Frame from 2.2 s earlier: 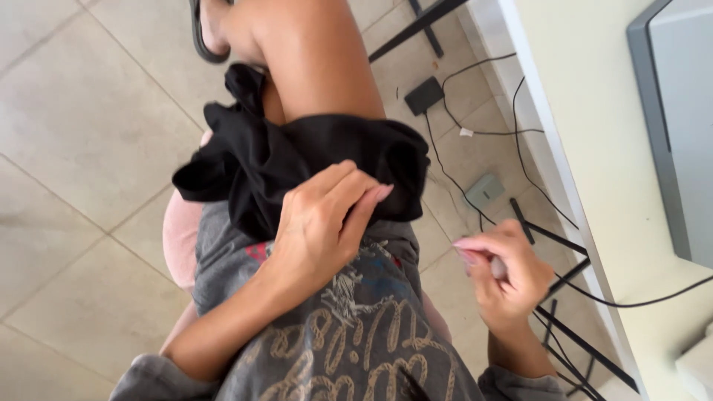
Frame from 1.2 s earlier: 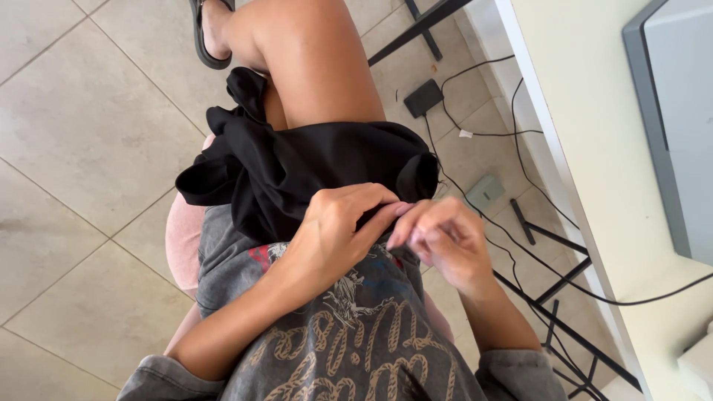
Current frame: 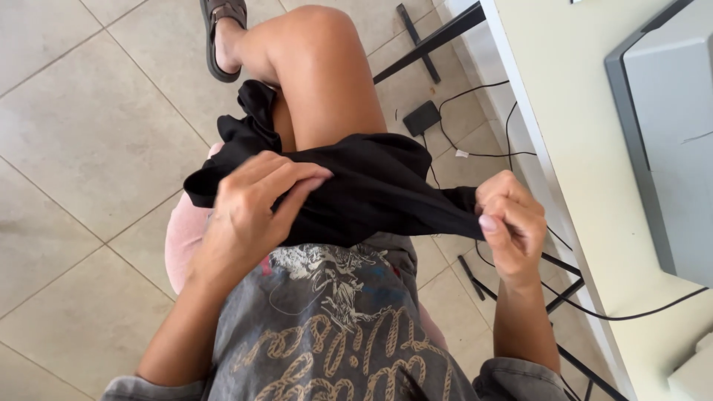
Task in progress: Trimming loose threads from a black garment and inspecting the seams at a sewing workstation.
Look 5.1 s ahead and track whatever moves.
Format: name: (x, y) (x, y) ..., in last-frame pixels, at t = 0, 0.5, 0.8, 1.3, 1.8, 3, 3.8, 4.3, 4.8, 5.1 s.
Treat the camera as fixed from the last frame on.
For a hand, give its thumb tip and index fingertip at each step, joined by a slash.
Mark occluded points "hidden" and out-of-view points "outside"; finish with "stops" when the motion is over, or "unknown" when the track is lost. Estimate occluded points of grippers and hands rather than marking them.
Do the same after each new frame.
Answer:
black garment: (340, 189) (338, 188) (338, 185) (317, 181) (312, 172) (314, 175) (314, 175) (312, 173) (316, 179) (316, 179)
left hand: (319, 179)/(325, 173) (324, 194)/(324, 170) (272, 145)/(270, 168) (330, 225)/(334, 208) (326, 193)/(332, 204) (319, 198)/(321, 196) (323, 202)/(327, 197) (323, 202)/(327, 196) (402, 276)/(419, 249) (402, 261)/(400, 271)
right hand: (485, 215)/(493, 236) (486, 193)/(490, 212) (479, 200)/(494, 200) (414, 218)/(426, 218) (341, 193)/(343, 183) (374, 211)/(381, 205) (396, 199)/(400, 197) (417, 199)/(417, 200) (421, 273)/(420, 269) (389, 270)/(393, 271)

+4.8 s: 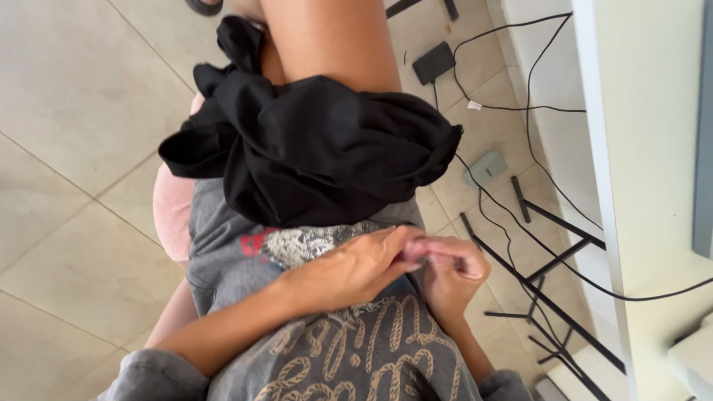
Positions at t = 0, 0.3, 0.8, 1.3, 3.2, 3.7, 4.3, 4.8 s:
left hand: (410, 261)/(430, 231) (411, 246)/(408, 254) (411, 235)/(413, 229) (400, 246)/(416, 233) unknown
right hand: (429, 250)/(428, 246) (393, 246)/(397, 246) (420, 240)/(414, 239) (390, 250)/(389, 249) unknown

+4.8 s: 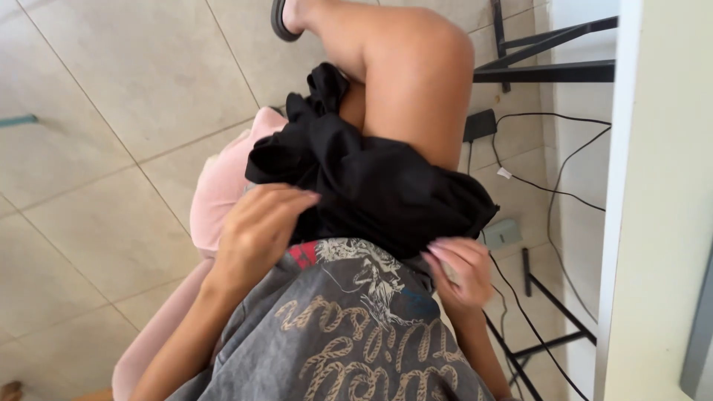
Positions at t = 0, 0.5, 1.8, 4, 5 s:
black garment: (373, 184) (369, 210) (383, 240) (528, 87) (386, 141)
left hand: (302, 207)/(318, 199) (337, 194)/(341, 188) (337, 221)/(313, 239) unknown
right hand: (425, 252)/(432, 246) (480, 262)/(480, 258) (525, 304)/(513, 324) outside (450, 268)/(447, 259)

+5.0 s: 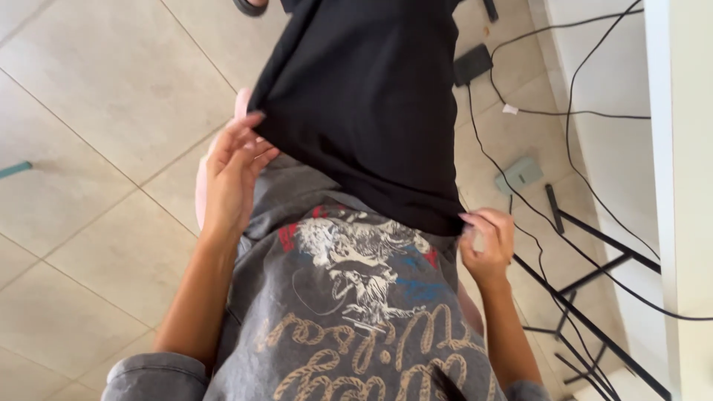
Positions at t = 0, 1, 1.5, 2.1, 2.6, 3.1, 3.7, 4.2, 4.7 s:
black garment: (362, 100) (365, 120) (365, 125) (365, 126) (366, 129) (364, 124) (343, 114) (331, 105) (339, 117)
left hand: (255, 144)/(254, 119) (348, 184)/(353, 184) (346, 186)/(362, 194) (343, 182)/(362, 187) (342, 181)/(360, 191) (340, 166)/(352, 159) (167, 114)/(207, 90) (178, 134)/(219, 108) (172, 126)/(214, 97)
right hand: (467, 223)/(461, 214) (399, 230)/(400, 231) (371, 194)/(394, 192) (393, 202)/(394, 193) (393, 217)/(383, 206) (388, 231)/(388, 205) (392, 242)/(384, 213) (350, 160)/(365, 106) (461, 176)/(458, 155)

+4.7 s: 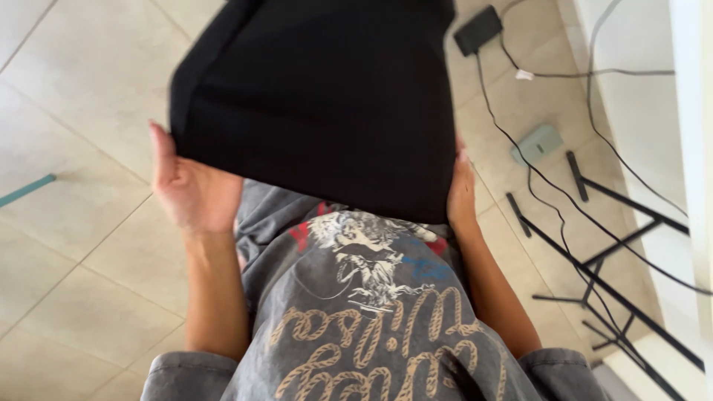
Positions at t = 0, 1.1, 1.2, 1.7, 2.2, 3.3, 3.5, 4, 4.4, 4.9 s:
black garment: (323, 100) (343, 98) (344, 99) (352, 97) (357, 95) (360, 99) (359, 97) (358, 97) (355, 97) (359, 102)
left hand: (147, 126)/(187, 92) (214, 141)/(197, 101) (223, 141)/(208, 106) (275, 138)/(273, 108) (368, 190)/(378, 189) (367, 186)/(375, 182) (362, 187)/(370, 182) (338, 177)/(344, 173) (336, 179)/(343, 176) (317, 158)/(325, 146)
right hand: (462, 153)/(458, 130) (497, 217)/(520, 198) (491, 215)/(512, 196) (427, 194)/(431, 193) (391, 196)/(397, 184) (387, 187)/(392, 184) (400, 180)/(404, 181) (373, 179)/(375, 180) (372, 174)/(376, 174) (514, 166)/(513, 177)

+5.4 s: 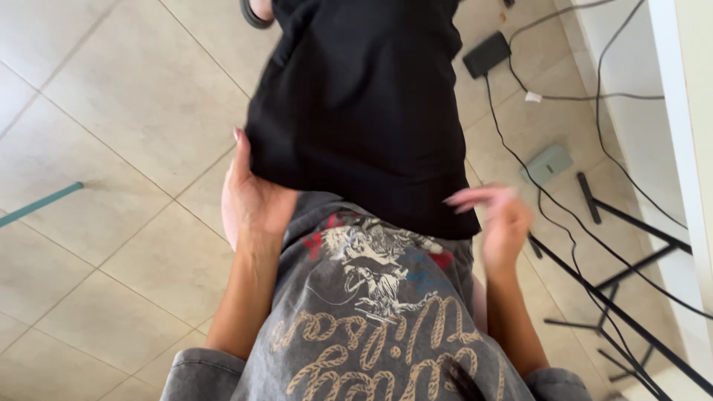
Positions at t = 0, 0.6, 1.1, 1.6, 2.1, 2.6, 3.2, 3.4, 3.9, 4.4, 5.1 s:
black garment: (362, 111) (375, 99) (388, 83) (375, 93) (378, 82) (394, 94) (378, 94) (376, 93) (376, 101) (377, 103) (382, 97)
left hand: (238, 125)/(267, 113) (231, 189)/(251, 134) outside (233, 118)/(258, 95) (299, 157)/(307, 143) (472, 203)/(468, 162) (458, 212)/(455, 178) (458, 216)/(456, 183) (463, 231)/(460, 198) (467, 231)/(463, 198) (448, 199)/(445, 163)
right hand: (500, 191)/(452, 204) (357, 181)/(326, 168) (610, 168)/(580, 152) (561, 172)/(546, 161) (499, 179)/(496, 160) (521, 208)/(526, 179) (493, 229)/(478, 240) (487, 226)/(502, 217) (493, 222)/(496, 224) (494, 217)/(495, 221) (493, 208)/(485, 195)

